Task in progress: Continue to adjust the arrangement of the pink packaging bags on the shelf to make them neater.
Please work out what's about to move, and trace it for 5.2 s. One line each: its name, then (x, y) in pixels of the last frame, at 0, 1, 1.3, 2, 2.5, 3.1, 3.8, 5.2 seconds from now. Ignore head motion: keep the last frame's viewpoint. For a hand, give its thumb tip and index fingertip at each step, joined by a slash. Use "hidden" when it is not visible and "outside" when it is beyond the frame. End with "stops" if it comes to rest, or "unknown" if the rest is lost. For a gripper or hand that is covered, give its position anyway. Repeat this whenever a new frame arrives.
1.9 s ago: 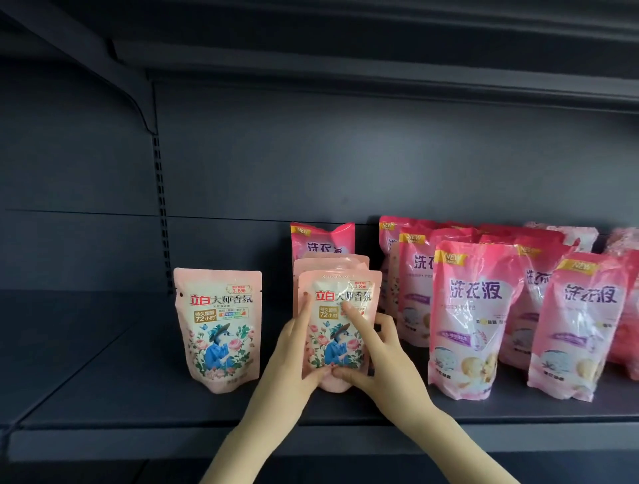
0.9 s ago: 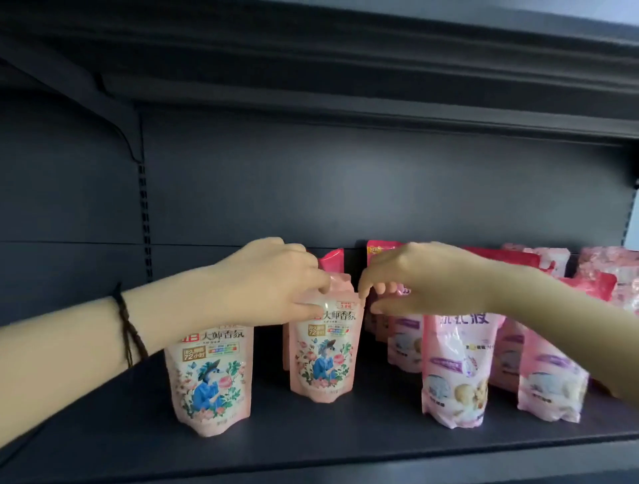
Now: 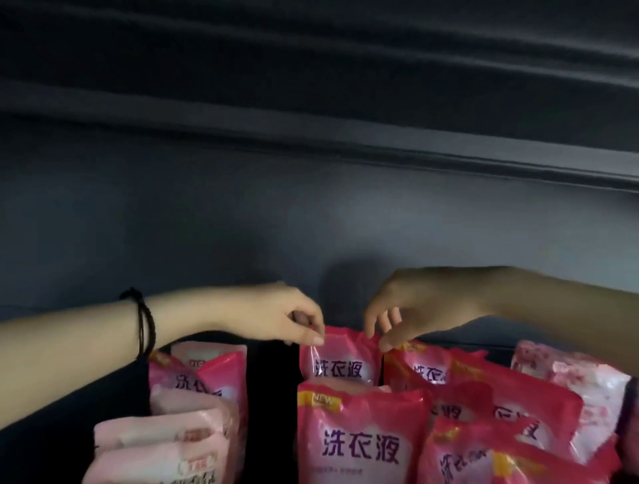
small pale pink floral detergent pouch: (344, 385) (327, 331) (292, 289) outside outside outside outside outside
large bright pink detergent pouch: (200, 384) (200, 384) (200, 384) (200, 384) (200, 384) (200, 384) (200, 384) (184, 379)
left hand: (326, 342)/(325, 339) (306, 273)/(308, 276) (264, 211)/(272, 216) outside outside outside outside (157, 368)/(168, 356)
right hand: (374, 346)/(363, 338) (349, 288)/(356, 286) (325, 233)/(323, 234) (63, 471)/outside outside outside outside (220, 373)/(225, 354)

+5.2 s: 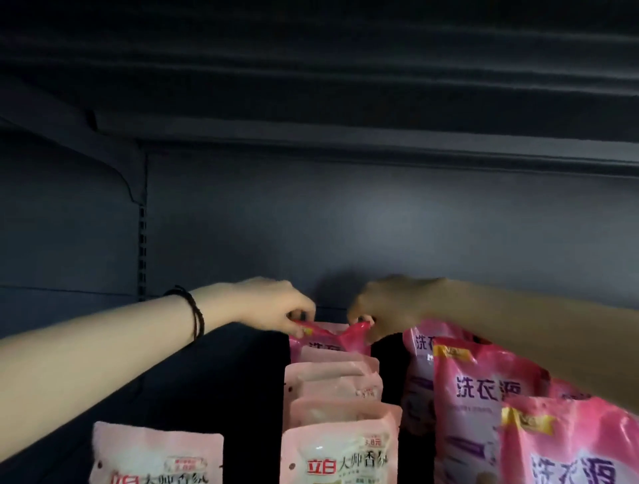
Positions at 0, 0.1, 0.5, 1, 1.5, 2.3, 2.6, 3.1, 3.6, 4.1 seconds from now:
large bright pink detergent pouch: (330, 341) (330, 341) (325, 300) (307, 241) (414, 325) outside outside (517, 482) (494, 452) (494, 452)
left hand: (307, 334)/(309, 327) (309, 325)/(303, 325) (300, 238)/(299, 246) (272, 132)/(284, 151) (359, 158)/(376, 195) (609, 439)/(628, 444) outside outside (579, 443)/(543, 378) (565, 344)/(545, 315)
right hand: (357, 337)/(352, 326) (358, 327)/(363, 328) (353, 247)/(357, 248) (352, 154)/(351, 157) (486, 174)/(494, 187) outside outside (576, 379)/(580, 403) (590, 349)/(566, 333) (627, 331)/(589, 323)

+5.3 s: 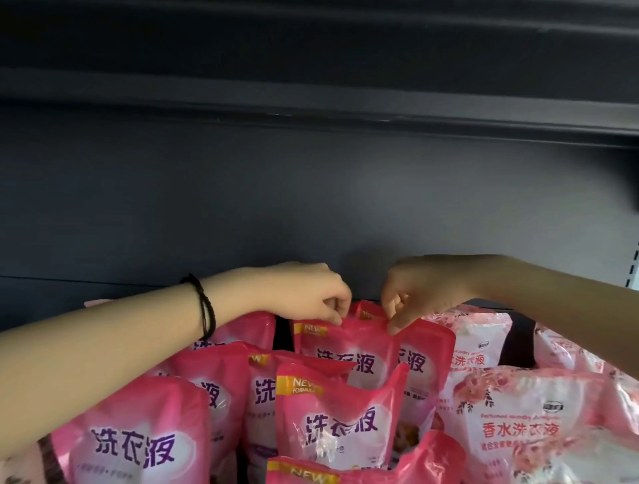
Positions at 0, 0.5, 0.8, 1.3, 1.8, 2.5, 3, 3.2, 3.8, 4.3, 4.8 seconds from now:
large bright pink detergent pouch: (421, 371) (417, 365) (391, 343) (344, 316) (356, 250) (350, 294) (20, 458) outside outside outside outside
left hand: (344, 322)/(341, 320) (381, 320)/(383, 310) (365, 308)/(348, 298) (328, 289)/(307, 281) (330, 177)/(331, 190) (284, 67)/(289, 107) outside outside outside outside outside
right hand: (382, 332)/(389, 326) (423, 338)/(432, 330) (404, 311)/(417, 304) (366, 282)/(373, 276) (386, 175)/(387, 180) (423, 72)/(419, 98) (96, 190)/(73, 239) (83, 348)/(65, 389) (166, 427)/(155, 455) outside outside

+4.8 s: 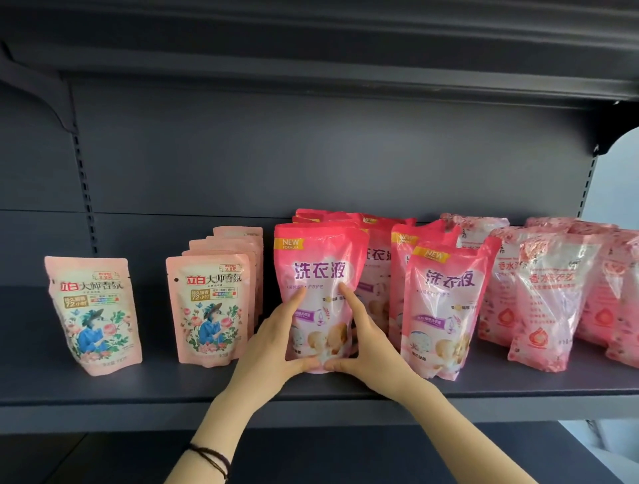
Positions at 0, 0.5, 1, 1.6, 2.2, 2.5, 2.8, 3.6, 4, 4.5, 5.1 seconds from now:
large bright pink detergent pouch: (375, 274) (375, 274) (375, 274) (391, 224) (395, 127) (406, 153) (437, 228) (450, 312) (432, 301) (440, 300) (431, 298)
left hand: (325, 366)/(305, 290) (318, 242)/(318, 229) (380, 225)/(382, 214) (394, 179)/(380, 184) (377, 75)/(379, 79) (384, 93)/(387, 99) (414, 159)/(417, 164) (431, 265)/(424, 252) (417, 260)/(411, 247) (449, 318)/(425, 272) (440, 337)/(423, 285)
right hand: (320, 367)/(338, 284) (357, 247)/(352, 242) (415, 217)/(405, 212) (416, 208)/(429, 200) (415, 77)/(422, 73) (435, 96)/(435, 94) (470, 164)/(470, 165) (472, 263)/(491, 260) (454, 261)/(460, 257) (456, 325)/(481, 277) (451, 352)/(454, 302)

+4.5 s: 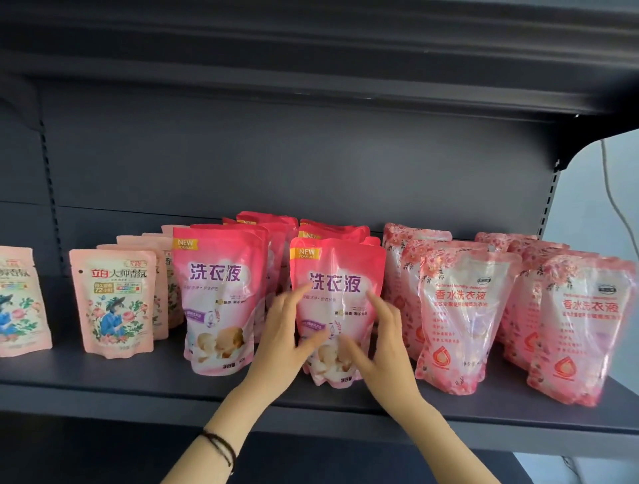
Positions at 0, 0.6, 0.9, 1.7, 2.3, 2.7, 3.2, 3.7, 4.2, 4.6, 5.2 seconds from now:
small pale pink floral detergent pouch: (20, 300) (20, 300) (20, 300) (20, 300) (15, 303) (7, 295) (92, 313) (95, 315) (119, 304) (128, 298) (126, 310)
left hand: (333, 329)/(313, 280) (327, 348)/(316, 293) (304, 306)/(296, 301) outside/(1, 251) outside outside (66, 255)/(73, 254) (74, 335)/(47, 294) (97, 347)/(89, 289) (110, 338)/(103, 282) (77, 309)/(84, 297)
right hand: (341, 337)/(368, 288) (337, 364)/(344, 313) (335, 304)/(332, 296) (30, 269)/(37, 256) (22, 251)/(33, 255) (28, 239)/(7, 248) (116, 263)/(111, 268) (84, 360)/(78, 305) (110, 346)/(111, 293) (124, 338)/(127, 288) (139, 323)/(150, 313)

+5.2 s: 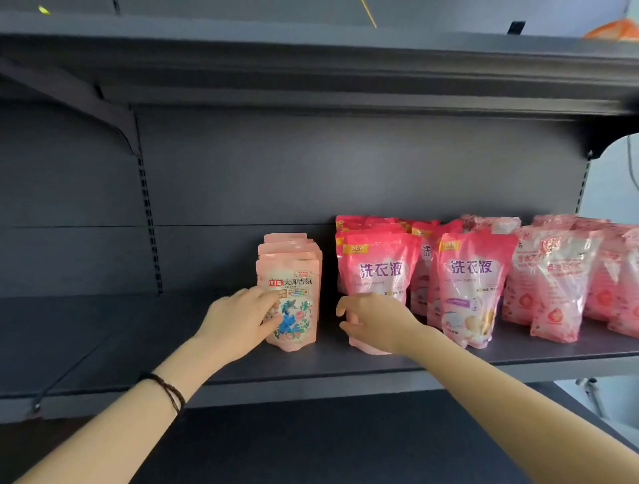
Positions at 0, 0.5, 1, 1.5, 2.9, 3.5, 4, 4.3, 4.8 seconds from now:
left hand: (285, 312)/(278, 302) (413, 255)/(411, 248) (421, 206)/(420, 208) (403, 221)/(398, 220) (565, 199)/(558, 203) (551, 275)/(545, 268) (565, 269)/(560, 260) (605, 214)/(583, 216) (586, 209)/(576, 206)
right hand: (340, 317)/(336, 309) (462, 270)/(451, 263) (482, 206)/(472, 205) (433, 221)/(434, 220) (585, 191)/(578, 199) (597, 273)/(586, 267) (604, 265)/(601, 254) (618, 215)/(605, 218) (614, 207)/(603, 208)

